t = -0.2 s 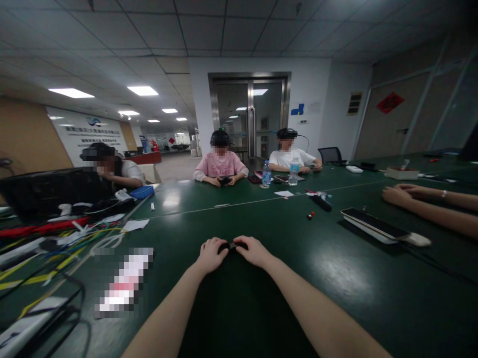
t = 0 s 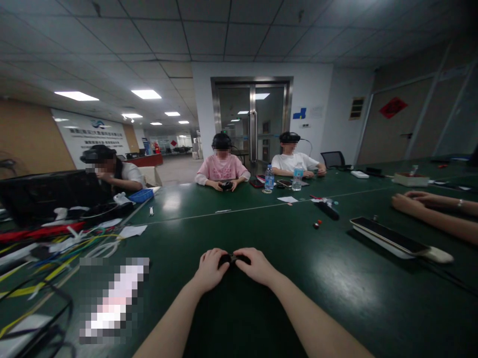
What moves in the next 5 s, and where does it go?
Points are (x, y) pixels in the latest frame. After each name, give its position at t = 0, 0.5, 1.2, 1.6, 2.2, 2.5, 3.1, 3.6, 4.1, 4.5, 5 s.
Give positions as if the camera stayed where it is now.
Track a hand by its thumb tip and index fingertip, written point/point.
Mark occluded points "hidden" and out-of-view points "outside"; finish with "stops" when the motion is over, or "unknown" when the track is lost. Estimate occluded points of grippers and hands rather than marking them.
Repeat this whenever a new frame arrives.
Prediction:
small silver and black mouse part: (233, 258) (233, 256) (234, 255) (243, 242) (250, 237) (253, 236) (256, 234) (257, 233) (257, 233) (253, 235) (240, 244)
right hand: (237, 261)/(232, 254) (236, 267)/(233, 259) (238, 257)/(235, 253) (245, 245)/(243, 239) (254, 237)/(252, 233) (257, 236)/(256, 232) (258, 235)/(258, 232) (260, 234)/(258, 232) (259, 234)/(257, 232) (255, 237)/(254, 233) (241, 248)/(239, 243)

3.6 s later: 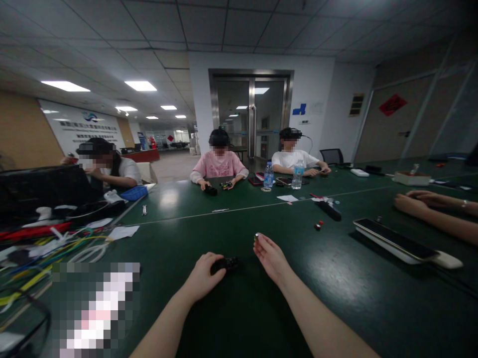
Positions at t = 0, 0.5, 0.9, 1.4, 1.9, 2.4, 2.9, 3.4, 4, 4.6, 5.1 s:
small silver and black mouse part: (257, 236) (256, 236) (252, 239) (238, 249) (234, 256) (231, 263) stops
right hand: (260, 238)/(258, 235) (259, 238)/(256, 235) (254, 241)/(253, 236) (240, 254)/(237, 247) (234, 273)/(229, 265) (237, 271)/(232, 257) (237, 269)/(233, 256) (238, 266)/(233, 257) stops

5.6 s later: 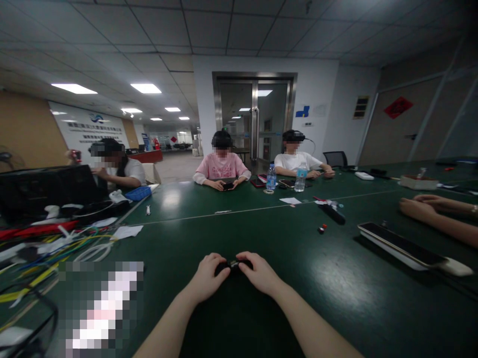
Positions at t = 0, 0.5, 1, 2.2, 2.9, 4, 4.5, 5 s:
right hand: (241, 265)/(237, 257) (240, 266)/(236, 258) (240, 266)/(236, 259) (240, 266)/(236, 261) (240, 266)/(235, 260) (237, 274)/(234, 265) stops

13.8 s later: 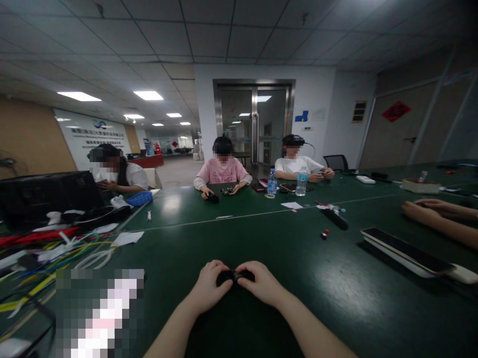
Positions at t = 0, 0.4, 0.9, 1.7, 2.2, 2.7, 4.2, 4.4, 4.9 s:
small silver and black mouse part: (236, 274) (236, 276) (237, 276) (243, 263) (255, 251) (261, 247) stops
right hand: (241, 282)/(237, 274) (240, 283)/(237, 275) (240, 282)/(237, 275) (245, 267)/(243, 261) (258, 253)/(256, 246) (265, 249)/(262, 243) stops

